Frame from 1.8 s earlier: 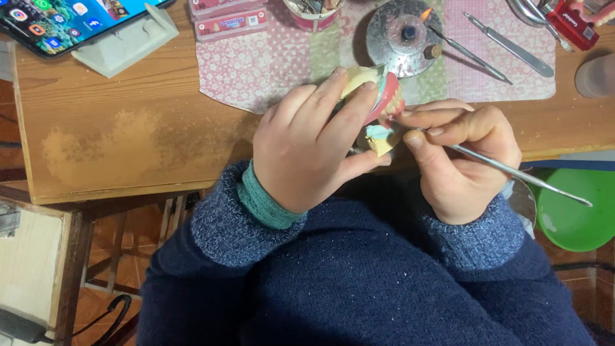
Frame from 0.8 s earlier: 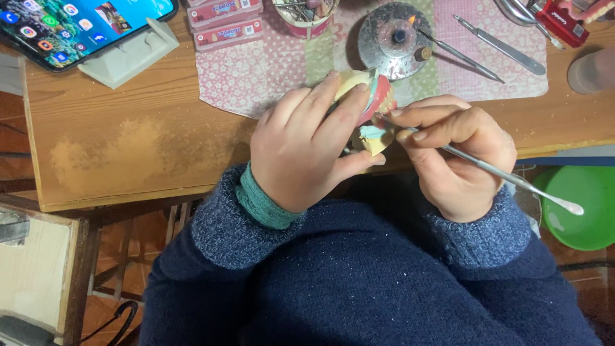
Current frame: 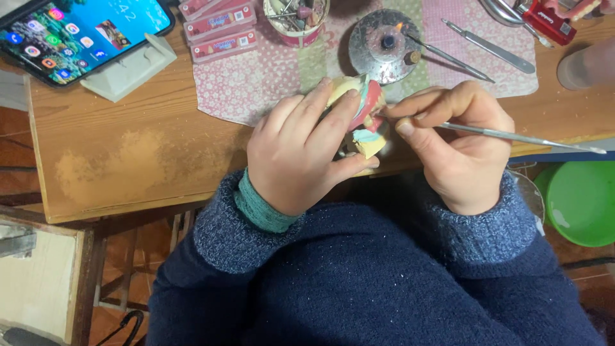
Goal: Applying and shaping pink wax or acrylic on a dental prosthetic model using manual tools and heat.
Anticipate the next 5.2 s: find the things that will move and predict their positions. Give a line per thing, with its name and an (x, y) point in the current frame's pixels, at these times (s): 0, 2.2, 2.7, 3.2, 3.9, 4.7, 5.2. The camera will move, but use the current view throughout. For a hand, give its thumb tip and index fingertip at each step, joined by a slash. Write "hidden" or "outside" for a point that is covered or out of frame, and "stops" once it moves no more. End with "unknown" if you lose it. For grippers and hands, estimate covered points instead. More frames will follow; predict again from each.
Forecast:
dental model with pink wax dentures on articulator: (360, 115) (361, 118) (360, 115) (360, 113) (332, 108) (304, 93) (308, 97)
long double-ended metal wax spatula: (495, 134) hidden hidden hidden (524, 41) (517, 68) (517, 68)
left hand: (371, 155)/(352, 92) (361, 158)/(341, 97) (365, 155)/(338, 94) (364, 154)/(338, 93) (335, 153)/(307, 85) (308, 136)/(262, 68) (310, 139)/(270, 73)

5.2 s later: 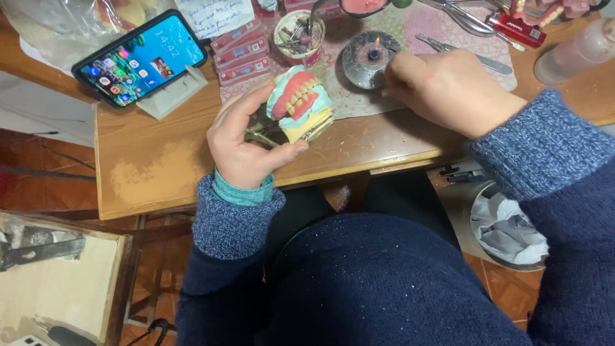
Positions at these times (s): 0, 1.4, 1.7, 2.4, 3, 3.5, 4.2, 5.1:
dental model with pink wax dentures on articulator: (298, 106) (304, 112) (302, 112) (340, 124) (324, 150) (323, 150) (331, 147) (337, 123)
translucent plastic alcohol torch bottle: (575, 54) (575, 54) (575, 54) (529, 73) (385, 140) (391, 150) (402, 157) (414, 142)
left hand: (303, 141)/(268, 88) (310, 150)/(276, 95) (311, 149)/(279, 92) (317, 152)/(339, 83) (312, 165)/(342, 118) (299, 165)/(341, 121) (295, 160)/(343, 117) (311, 160)/(327, 95)

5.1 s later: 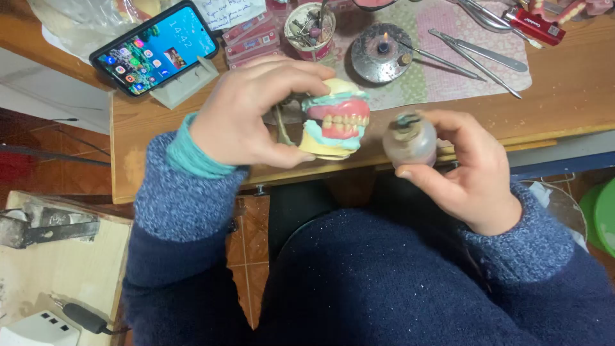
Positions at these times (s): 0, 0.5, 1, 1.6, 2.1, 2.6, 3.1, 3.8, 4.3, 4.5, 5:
dental model with pink wax dentures on articulator: (332, 120) (335, 113) (347, 117) (266, 103) (314, 118) (334, 126) (337, 127) stops
long double-ended metal wax spatula: (481, 67) (481, 67) (481, 67) (481, 67) (481, 67) (478, 52) (345, 96) (319, 99) (318, 102) (315, 102) (303, 106)
translucent plastic alcohol torch bottle: (410, 141) (385, 153) (397, 154) (607, 73) outside stops
left hand: (306, 157)/(323, 91) (317, 148)/(319, 96) (331, 156)/(334, 100) (299, 155)/(242, 98) (324, 154)/(284, 107) (340, 161)/(310, 118) (333, 153)/(312, 117) (336, 158)/(316, 119) (337, 157)/(316, 119) (335, 158)/(316, 119) (339, 156)/(316, 119)
right hand: (403, 169)/(421, 122) (378, 175)/(396, 130) (391, 176)/(407, 134) (604, 82)/(601, 66) (565, 92)/(572, 93) (514, 91)/(518, 71) (392, 131)/(402, 129) (385, 128)/(403, 128) (389, 130)/(410, 127) (389, 131)/(410, 128) (377, 133)/(395, 133)

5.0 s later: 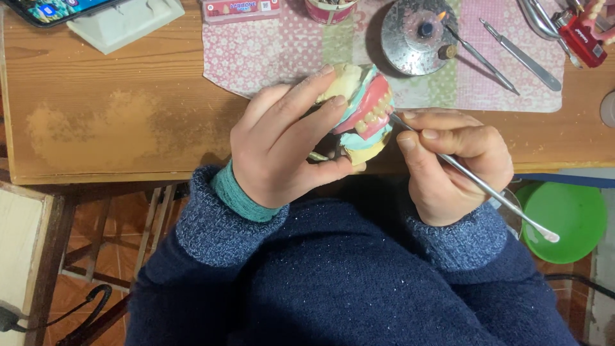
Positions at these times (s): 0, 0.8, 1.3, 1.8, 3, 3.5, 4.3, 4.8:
long double-ended metal wax spatula: (474, 177) (459, 182) (448, 179) (448, 181) (452, 187) (468, 177) (498, 161) (459, 179)
right hand: (407, 132)/(435, 138) (396, 138)/(426, 143) (391, 139)/(422, 146) (391, 144)/(424, 148) (400, 149)/(433, 152) unknown

